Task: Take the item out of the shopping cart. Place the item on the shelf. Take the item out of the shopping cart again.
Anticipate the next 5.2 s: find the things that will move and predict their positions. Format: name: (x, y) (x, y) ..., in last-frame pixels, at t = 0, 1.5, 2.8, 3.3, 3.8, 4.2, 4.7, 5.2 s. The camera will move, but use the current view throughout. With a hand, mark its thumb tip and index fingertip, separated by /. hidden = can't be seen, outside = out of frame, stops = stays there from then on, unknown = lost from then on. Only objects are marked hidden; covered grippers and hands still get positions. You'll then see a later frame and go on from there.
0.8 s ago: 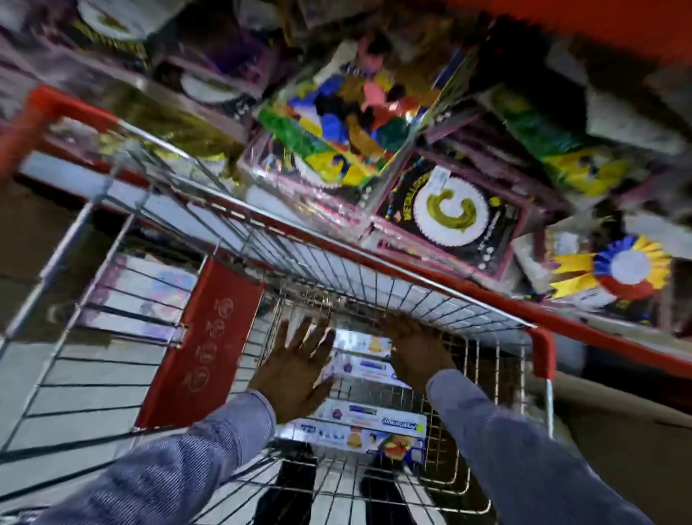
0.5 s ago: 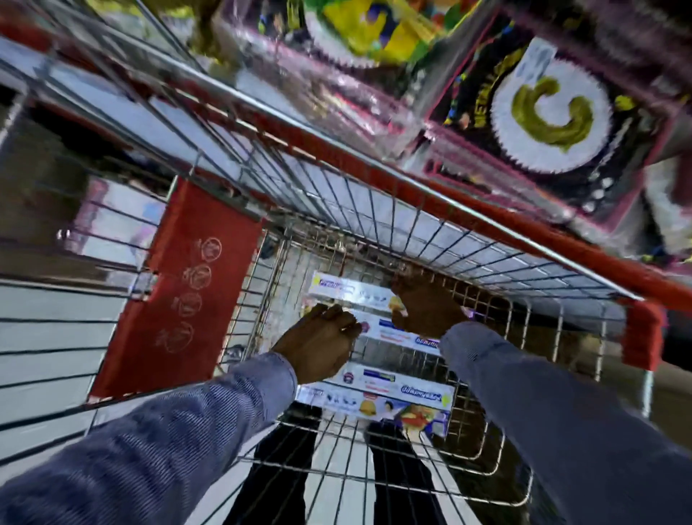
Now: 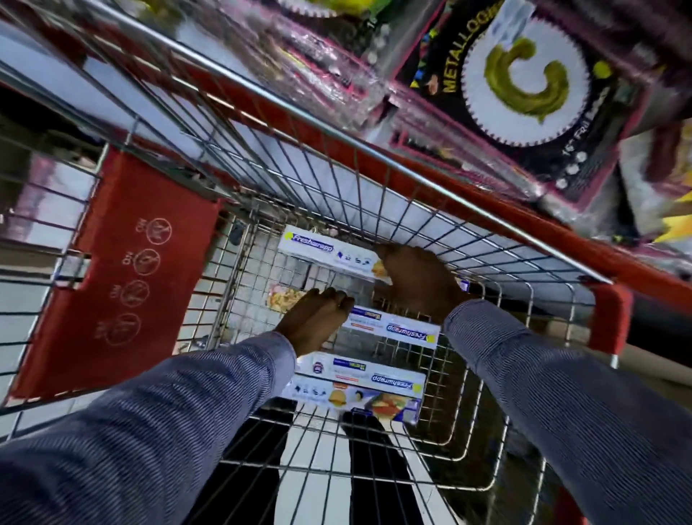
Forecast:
white and blue Freshwrapp box: (351, 371) (351, 371) (351, 371) (351, 371) (351, 371) (341, 345) (347, 296) hidden
white and blue Freshwrapp box: (346, 397) (346, 397) (346, 397) (346, 397) (346, 397) (330, 400) (330, 385) hidden

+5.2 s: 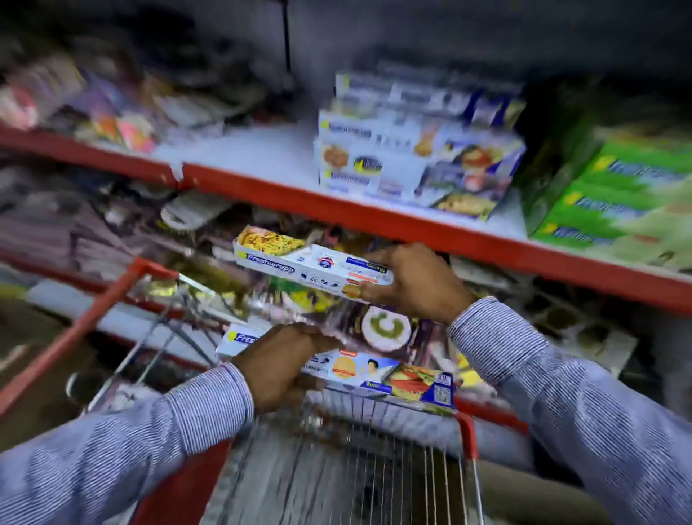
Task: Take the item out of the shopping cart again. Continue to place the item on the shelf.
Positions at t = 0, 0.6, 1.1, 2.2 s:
white and blue Freshwrapp box: (337, 271) (417, 113) (412, 120) (426, 87)
white and blue Freshwrapp box: (337, 367) (390, 195) (401, 158) (421, 117)
left hand: (318, 386)/(345, 342) (372, 194)/(396, 160) (389, 159)/(410, 127) (405, 134)/(413, 86)
right hand: (357, 293)/(352, 266) (433, 117)/(436, 111) (432, 116)/(434, 101) (436, 131)/(458, 87)

